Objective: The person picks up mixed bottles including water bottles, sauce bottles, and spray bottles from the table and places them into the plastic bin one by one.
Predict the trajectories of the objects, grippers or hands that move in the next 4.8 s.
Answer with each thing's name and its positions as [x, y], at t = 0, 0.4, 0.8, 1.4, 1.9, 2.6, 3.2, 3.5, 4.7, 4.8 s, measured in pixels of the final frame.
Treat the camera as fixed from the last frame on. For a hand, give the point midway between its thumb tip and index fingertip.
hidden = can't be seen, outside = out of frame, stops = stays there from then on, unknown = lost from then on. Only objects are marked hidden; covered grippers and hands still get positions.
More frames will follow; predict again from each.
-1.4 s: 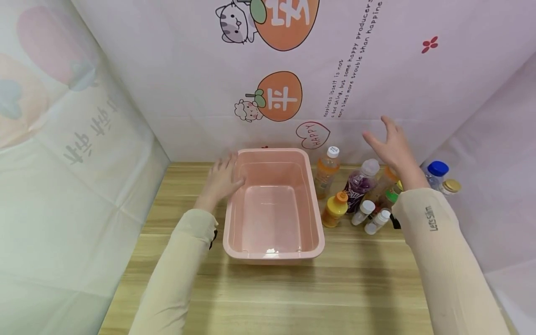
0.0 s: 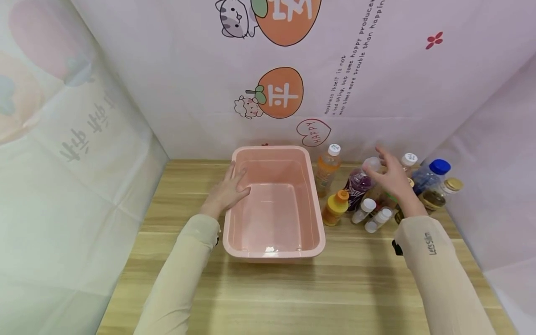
purple drink bottle: [359, 185] [359, 185] [359, 185] [358, 183] [359, 181] [364, 167] [370, 152] [361, 145] [272, 163] [270, 165]
right hand: [376, 155] [374, 159] [378, 158] [378, 157] [385, 154] [397, 134] [410, 108] [398, 97] [281, 128] [279, 132]

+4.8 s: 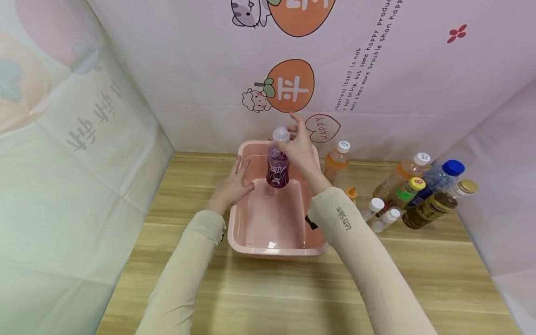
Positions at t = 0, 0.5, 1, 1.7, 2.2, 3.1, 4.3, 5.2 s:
purple drink bottle: [278, 161] [269, 170] [262, 173] [261, 172] [261, 168] stops
orange drink bottle with white cap: [335, 164] [335, 164] [335, 164] [335, 164] [335, 164] [335, 164] [337, 168] [352, 158]
right hand: [288, 128] [282, 143] [274, 147] [274, 145] [283, 143] [343, 126] [353, 144] [376, 123]

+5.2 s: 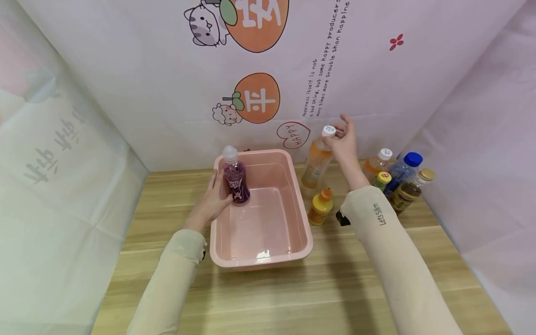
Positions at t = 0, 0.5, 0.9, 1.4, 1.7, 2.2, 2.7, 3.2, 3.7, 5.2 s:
orange drink bottle with white cap: [318, 159] [313, 145] [306, 140] [282, 140] [271, 148] [262, 162] [260, 173] [260, 177] stops
right hand: [338, 126] [335, 104] [320, 95] [294, 95] [280, 105] [269, 125] [266, 141] [266, 151] [265, 154] [282, 137]

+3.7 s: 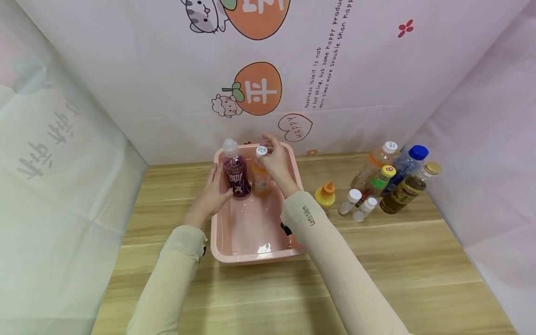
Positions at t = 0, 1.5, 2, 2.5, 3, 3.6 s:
right hand: [266, 148] [284, 131] [330, 104] [401, 104] [437, 136] [443, 159]

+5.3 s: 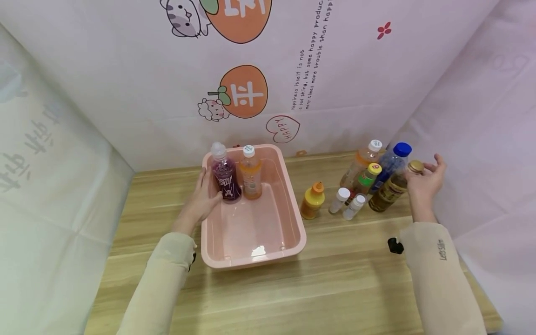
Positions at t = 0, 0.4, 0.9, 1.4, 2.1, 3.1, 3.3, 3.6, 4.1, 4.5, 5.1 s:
tea bottle with gold cap: [394, 188] [399, 181] [403, 167] [397, 152] [335, 133] [274, 142] [272, 143] [271, 146] [269, 154] [267, 161] [267, 169]
right hand: [427, 158] [436, 152] [446, 131] [445, 105] [371, 79] [287, 90] [284, 94] [280, 102] [277, 119] [273, 127] [274, 134]

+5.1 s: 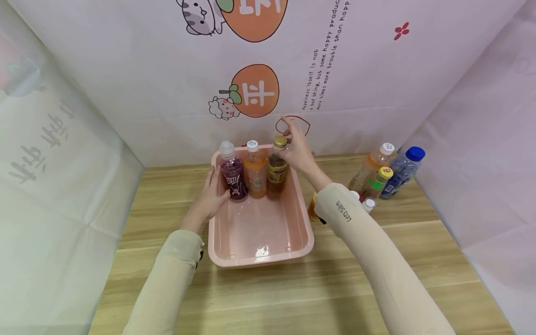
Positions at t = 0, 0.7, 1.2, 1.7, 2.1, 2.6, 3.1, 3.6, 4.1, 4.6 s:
tea bottle with gold cap: [277, 169] [278, 172] [278, 177] stops
right hand: [284, 134] [284, 137] [285, 145] [283, 149] [282, 151] [282, 153] [314, 137] [364, 116] [411, 114] [432, 123]

